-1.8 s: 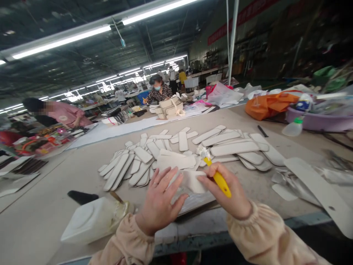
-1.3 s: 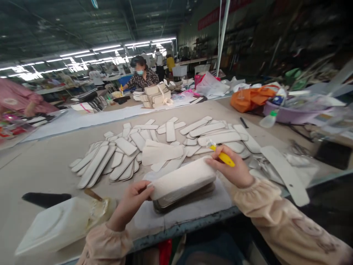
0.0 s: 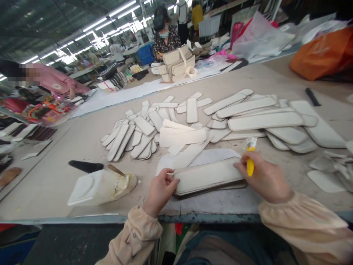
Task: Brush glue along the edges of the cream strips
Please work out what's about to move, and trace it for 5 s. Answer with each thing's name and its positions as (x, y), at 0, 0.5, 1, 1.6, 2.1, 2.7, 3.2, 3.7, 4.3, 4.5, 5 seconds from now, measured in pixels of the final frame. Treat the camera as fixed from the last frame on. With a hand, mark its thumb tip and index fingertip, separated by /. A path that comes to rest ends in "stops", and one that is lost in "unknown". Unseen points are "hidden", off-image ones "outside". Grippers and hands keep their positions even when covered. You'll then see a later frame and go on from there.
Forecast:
yellow glue brush: (250, 158) (251, 158) (199, 183) (261, 166) (272, 164) (352, 164) outside (330, 154) (231, 185) (206, 181) (248, 169)
thin cream strip: (207, 175) (209, 176) (201, 175) (204, 174) (202, 174) (223, 172) (208, 126) (196, 108) stops
dark-edged beige panel: (207, 177) (207, 177) (207, 177) (207, 176) (206, 177) (227, 173) (210, 126) (196, 108) stops
left hand: (178, 179)/(175, 174) (178, 178)/(176, 175) (181, 178)/(175, 174) (181, 178)/(176, 173) (179, 182)/(174, 178) (195, 180)/(199, 176) (200, 114)/(200, 114) (200, 94)/(196, 93) (169, 200)/(174, 194) (171, 196)/(176, 194) (172, 195)/(177, 193)
right hand: (238, 163)/(244, 161) (239, 163)/(243, 160) (197, 204)/(198, 192) (246, 169)/(250, 166) (250, 167)/(262, 163) (312, 167)/(337, 159) (338, 150)/(352, 152) (308, 152)/(312, 152) (225, 181)/(216, 182) (203, 174)/(198, 180) (242, 161)/(236, 167)

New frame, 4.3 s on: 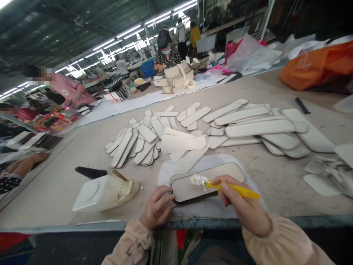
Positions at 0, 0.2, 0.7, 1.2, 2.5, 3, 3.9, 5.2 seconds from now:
yellow glue brush: (227, 187) (205, 184) (243, 172) (199, 192) (315, 160) (344, 169) (345, 173) (300, 189)
thin cream strip: (183, 144) (183, 144) (183, 144) (183, 144) (183, 144) (181, 139) (182, 139) (221, 206)
left hand: (170, 204)/(175, 199) (172, 201)/(177, 198) (174, 200)/(178, 197) (174, 199)/(177, 198) (168, 156)/(167, 152) (180, 147)/(180, 148) (183, 148)/(180, 148) (196, 219)/(193, 223)
right hand: (222, 184)/(213, 185) (201, 177)/(197, 184) (237, 165)/(233, 171) (198, 184)/(196, 191) (317, 154)/(300, 152) (344, 160)/(320, 158) (340, 165)/(317, 163) (265, 185)/(282, 184)

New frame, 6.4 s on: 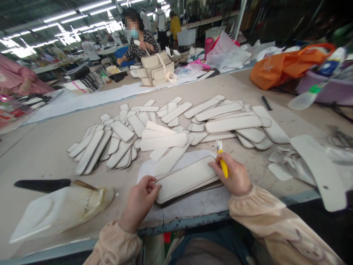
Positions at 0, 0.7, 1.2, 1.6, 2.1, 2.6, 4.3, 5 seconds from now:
yellow glue brush: (223, 162) (223, 161) (226, 160) (190, 184) (229, 161) (229, 161) (286, 154) (258, 163)
thin cream strip: (185, 179) (189, 178) (184, 180) (183, 181) (186, 179) (184, 177) (174, 103) (178, 113)
dark-edged beige panel: (186, 181) (186, 181) (186, 181) (186, 181) (187, 180) (186, 180) (175, 102) (178, 113)
left hand: (160, 185)/(157, 181) (158, 191)/(156, 182) (160, 190)/(156, 182) (162, 190)/(155, 183) (161, 190)/(156, 184) (157, 190)/(151, 186) (168, 92)/(167, 94) (150, 181)/(151, 179)
right hand: (213, 162)/(218, 162) (211, 164)/(219, 162) (214, 164)/(218, 162) (186, 201)/(188, 191) (216, 166)/(222, 161) (218, 167)/(224, 162) (270, 153)/(276, 152) unknown

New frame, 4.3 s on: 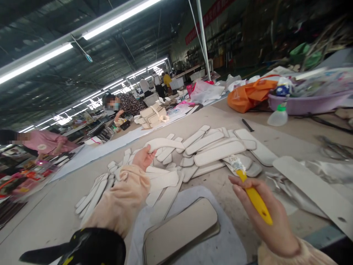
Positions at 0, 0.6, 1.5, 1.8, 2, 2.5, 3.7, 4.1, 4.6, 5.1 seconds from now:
yellow glue brush: (251, 191) (230, 204) (203, 221) (191, 246) outside (211, 230) (163, 258) (214, 224) (254, 205) (260, 203)
thin cream strip: (164, 144) (170, 150) stops
dark-edged beige panel: (164, 144) (170, 150) stops
left hand: (151, 143)/(151, 143) (136, 240)/(138, 236) outside outside outside outside outside outside (142, 201)/(142, 195) (157, 189)/(158, 190)

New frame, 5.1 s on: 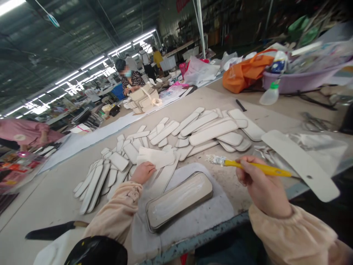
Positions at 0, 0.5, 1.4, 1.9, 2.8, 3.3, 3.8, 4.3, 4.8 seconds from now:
yellow glue brush: (249, 166) (238, 170) (214, 184) (210, 179) (210, 178) (207, 177) (173, 208) (214, 177) (215, 179)
thin cream strip: (156, 157) (159, 161) (182, 206) (182, 197) (187, 196) (183, 198) (181, 198) (183, 196) (181, 193)
left hand: (155, 169)/(156, 169) (141, 169)/(144, 171) (147, 229)/(151, 223) (153, 209)/(150, 206) (151, 213)/(151, 206) (152, 212)/(151, 207) (154, 211)/(151, 207) (153, 211)/(150, 208) (148, 212)/(144, 210)
right hand: (243, 160)/(240, 162) (229, 172)/(227, 165) (200, 188)/(209, 184) (200, 183)/(205, 180) (200, 183)/(206, 179) (202, 181)/(204, 179) (172, 236)/(173, 220) (204, 183)/(207, 179) (205, 183)/(211, 178)

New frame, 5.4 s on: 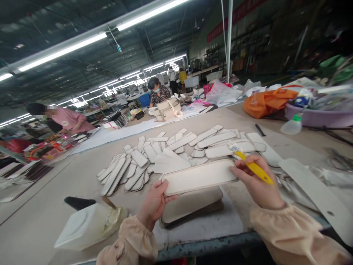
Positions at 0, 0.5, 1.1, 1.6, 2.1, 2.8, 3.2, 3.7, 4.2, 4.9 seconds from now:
yellow glue brush: (252, 164) (264, 166) (231, 174) (216, 186) (176, 206) (197, 210) (167, 218) (211, 199) (223, 197) (212, 198)
thin cream strip: (199, 177) (192, 156) (187, 140) stops
dark-edged beige panel: (199, 177) (192, 154) (187, 140) stops
right hand: (233, 169)/(245, 164) (246, 166)/(256, 166) (223, 177)/(225, 173) (209, 190)/(211, 184) (172, 202)/(172, 207) (195, 209)/(197, 213) (163, 216)/(163, 223) (206, 196)/(205, 199) (214, 193)/(214, 199) (205, 195)/(203, 199)

